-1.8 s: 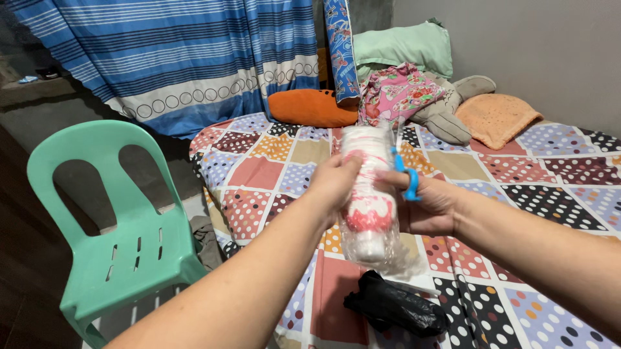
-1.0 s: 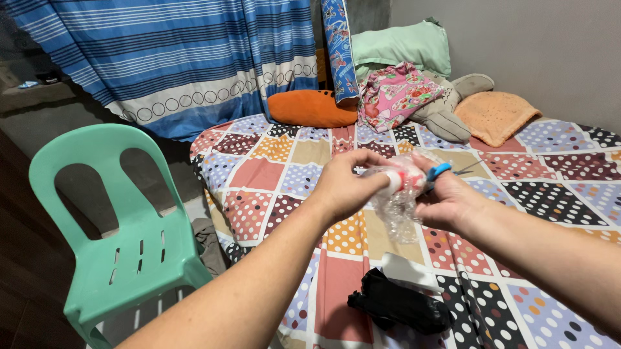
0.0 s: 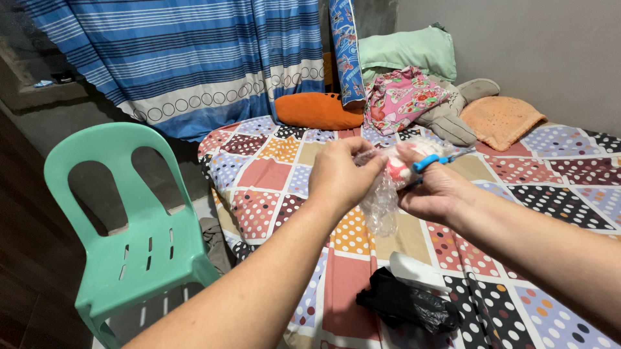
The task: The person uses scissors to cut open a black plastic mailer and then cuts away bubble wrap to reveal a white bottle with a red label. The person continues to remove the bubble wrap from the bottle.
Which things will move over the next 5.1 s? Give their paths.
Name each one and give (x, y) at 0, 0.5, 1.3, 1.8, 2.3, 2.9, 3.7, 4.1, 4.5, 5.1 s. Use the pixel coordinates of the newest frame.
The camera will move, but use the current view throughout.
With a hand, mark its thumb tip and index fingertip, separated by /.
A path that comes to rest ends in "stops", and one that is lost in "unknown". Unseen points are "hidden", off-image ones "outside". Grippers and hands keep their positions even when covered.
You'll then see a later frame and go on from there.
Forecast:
white bottle with red label: (406, 165) (397, 160) (398, 154) (397, 151) (407, 140) (383, 158) (407, 163) (409, 155) (420, 149) (414, 150)
clear bubble wrap: (382, 196) (374, 195) (377, 191) (377, 190) (393, 191) (368, 190) (388, 160) (377, 157) (393, 149) (408, 133)
blue-handled scissors: (439, 160) (434, 158) (442, 159) (440, 157) (455, 148) (421, 163) (427, 150) (446, 147) (461, 152) (440, 146)
left hand: (383, 161)/(371, 158) (359, 151)/(361, 154) (372, 132)/(372, 147) (341, 157)/(356, 159) (377, 131)/(387, 144) (373, 134)/(364, 131) (396, 155)/(386, 158) (353, 135)/(367, 141) (396, 133)/(375, 136) (410, 168)/(391, 146)
right hand: (402, 146)/(400, 149) (395, 153)/(396, 155) (407, 143)/(401, 143) (406, 143)/(391, 141) (419, 140)/(401, 136) (402, 154)/(391, 163) (401, 153)/(388, 151) (415, 147)/(383, 139) (432, 152)/(401, 134) (410, 133)/(391, 140)

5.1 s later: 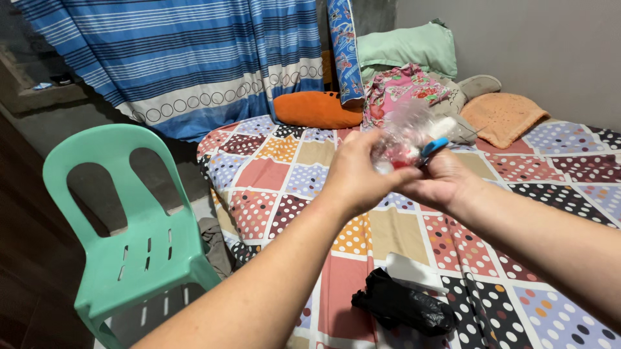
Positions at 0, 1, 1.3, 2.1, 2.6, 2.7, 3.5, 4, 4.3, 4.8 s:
white bottle with red label: (412, 147) (402, 148) (410, 143) (418, 132) (417, 137) (419, 140) (414, 145) (404, 147) (401, 150) (427, 158)
clear bubble wrap: (406, 131) (356, 131) (373, 163) (393, 127) (395, 140) (393, 142) (382, 150) (372, 145) (365, 160) (393, 176)
blue-handled scissors: (439, 143) (437, 140) (447, 144) (447, 136) (453, 144) (456, 145) (445, 150) (442, 153) (444, 159) (485, 167)
left hand: (408, 166)/(388, 143) (363, 124)/(354, 139) (342, 121)/(353, 128) (389, 134)/(370, 138) (370, 133)/(364, 143) (367, 136)/(364, 145) (400, 154)/(383, 163) (369, 136)/(369, 150) (360, 136)/(360, 152) (379, 140)/(390, 151)
right hand: (408, 130)/(389, 138) (400, 128)/(390, 138) (413, 124)/(395, 129) (407, 125)/(387, 134) (413, 138)/(394, 135) (419, 139)/(393, 138) (410, 138)/(385, 148) (404, 143)/(385, 144) (410, 146)/(390, 148) (449, 151)/(401, 152)

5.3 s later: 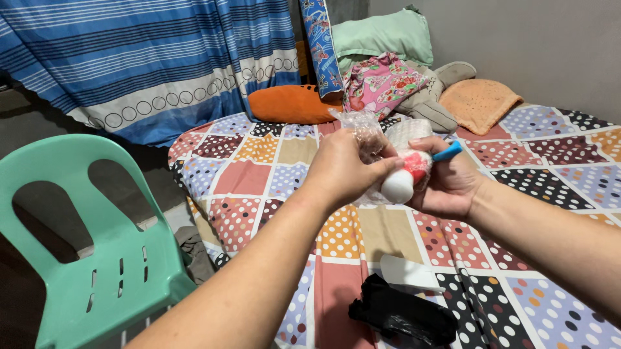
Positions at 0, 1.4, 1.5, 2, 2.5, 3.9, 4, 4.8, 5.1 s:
white bottle with red label: (408, 157) (355, 202) (349, 204) (328, 209) (328, 215) (326, 205) (328, 204) (337, 200) (337, 201)
clear bubble wrap: (367, 138) (343, 208) (338, 210) (315, 218) (319, 223) (315, 213) (317, 212) (327, 212) (325, 207)
blue-handled scissors: (448, 152) (431, 276) (428, 286) (358, 188) (409, 289) (377, 209) (376, 204) (380, 198) (391, 184)
left hand: (398, 166)/(387, 158) (341, 173)/(338, 170) (336, 177)/(334, 173) (318, 181)/(313, 180) (319, 188)/(313, 189) (308, 180)/(300, 180) (307, 181)/(297, 174) (318, 179)/(310, 168) (321, 173)/(312, 167)
right hand: (412, 141)/(384, 153) (429, 290)/(433, 295) (428, 303)/(437, 298) (351, 200)/(353, 212) (403, 298)/(410, 304) (386, 199)/(380, 231) (385, 189)/(381, 229) (386, 175)/(379, 215) (384, 168)/(385, 210)

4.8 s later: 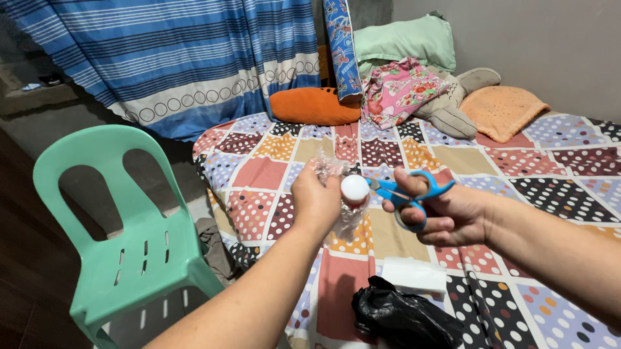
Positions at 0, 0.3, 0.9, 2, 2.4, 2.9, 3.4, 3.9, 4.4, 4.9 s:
white bottle with red label: (353, 195) (354, 196) (376, 183) (371, 145) (372, 142) (379, 139) (378, 154) (372, 136) (380, 107) (395, 123)
clear bubble wrap: (343, 206) (342, 201) (369, 157) (343, 129) (358, 131) (344, 121) (365, 128) (345, 137) (344, 118) (349, 128)
blue-handled scissors: (396, 193) (408, 181) (402, 159) (400, 135) (409, 136) (412, 131) (406, 139) (410, 124) (428, 101) (441, 116)
left hand: (336, 174)/(329, 163) (339, 168)/(331, 162) (380, 172)/(364, 152) (359, 123)/(354, 136) (340, 118)/(353, 121) (368, 129)/(353, 131) (381, 144)/(360, 161) (342, 110)/(365, 116) (322, 88)/(366, 90) (385, 144)/(362, 124)
right hand: (403, 171)/(394, 209) (402, 164)/(400, 207) (374, 155)/(366, 162) (363, 132)/(353, 134) (371, 133)/(356, 127) (372, 128)/(362, 126) (371, 137)/(364, 141) (370, 120)/(358, 117) (389, 99)/(369, 94) (404, 101)/(391, 108)

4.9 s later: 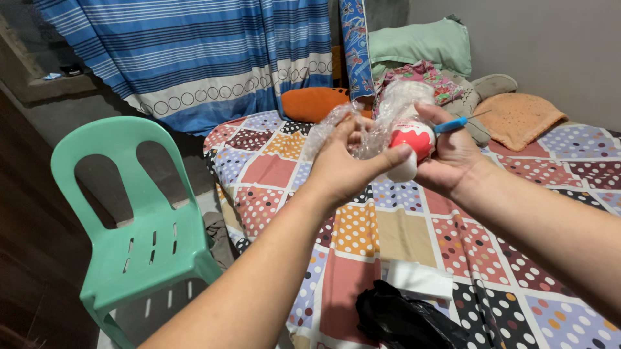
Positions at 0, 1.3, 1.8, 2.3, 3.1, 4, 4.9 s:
white bottle with red label: (408, 128) (398, 152) (397, 161) (392, 156) (391, 157) (399, 151) (394, 162)
clear bubble wrap: (361, 131) (357, 131) (365, 167) (356, 166) (368, 157) (390, 125) (378, 139)
blue-handled scissors: (454, 123) (435, 128) (429, 135) (428, 131) (436, 126) (433, 135) (429, 145)
left hand: (397, 148)/(374, 127) (344, 136)/(317, 97) (349, 169)/(360, 153) (339, 159)/(349, 153) (388, 157)/(370, 142) (390, 124)/(388, 122) (373, 146)/(381, 118)
right hand: (418, 106)/(404, 113) (398, 126)/(385, 132) (395, 140)/(390, 145) (392, 136)/(388, 142) (403, 135)/(379, 141) (403, 121)/(389, 126) (399, 132)/(384, 144)

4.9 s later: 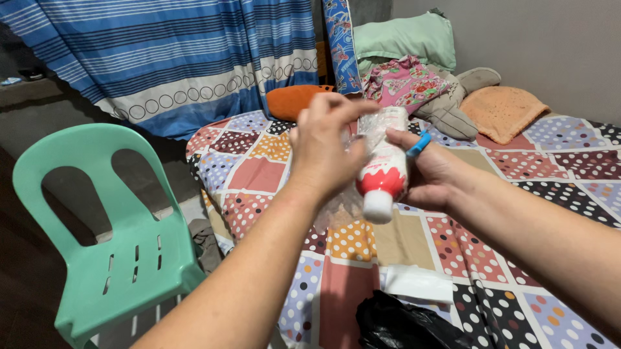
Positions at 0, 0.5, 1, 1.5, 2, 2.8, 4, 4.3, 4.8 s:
white bottle with red label: (384, 163) (381, 162) (377, 150) (388, 151) (397, 152) hidden (381, 165) (374, 155) (353, 168)
clear bubble wrap: (367, 141) (379, 129) (374, 139) (397, 125) (407, 137) hidden (376, 162) (382, 162) (348, 175)
blue-handled scissors: (420, 144) (418, 142) (411, 155) (417, 151) (432, 150) (438, 155) (437, 168) (425, 178) (411, 181)
left hand: (362, 148)/(369, 118) (393, 176)/(382, 177) (396, 190)/(387, 196) (385, 184)/(363, 160) (377, 170)/(364, 171) (408, 174)/(400, 180) (378, 184)/(380, 194) (359, 165)/(365, 168) (326, 151)/(338, 160)
right hand: (388, 131)/(373, 144) (379, 142)/(359, 152) (374, 152)/(359, 161) (396, 124)/(367, 138) (379, 140)/(373, 150) (397, 138)/(390, 147) (406, 139)/(394, 152) (420, 137)/(389, 148) (381, 170)/(375, 182)

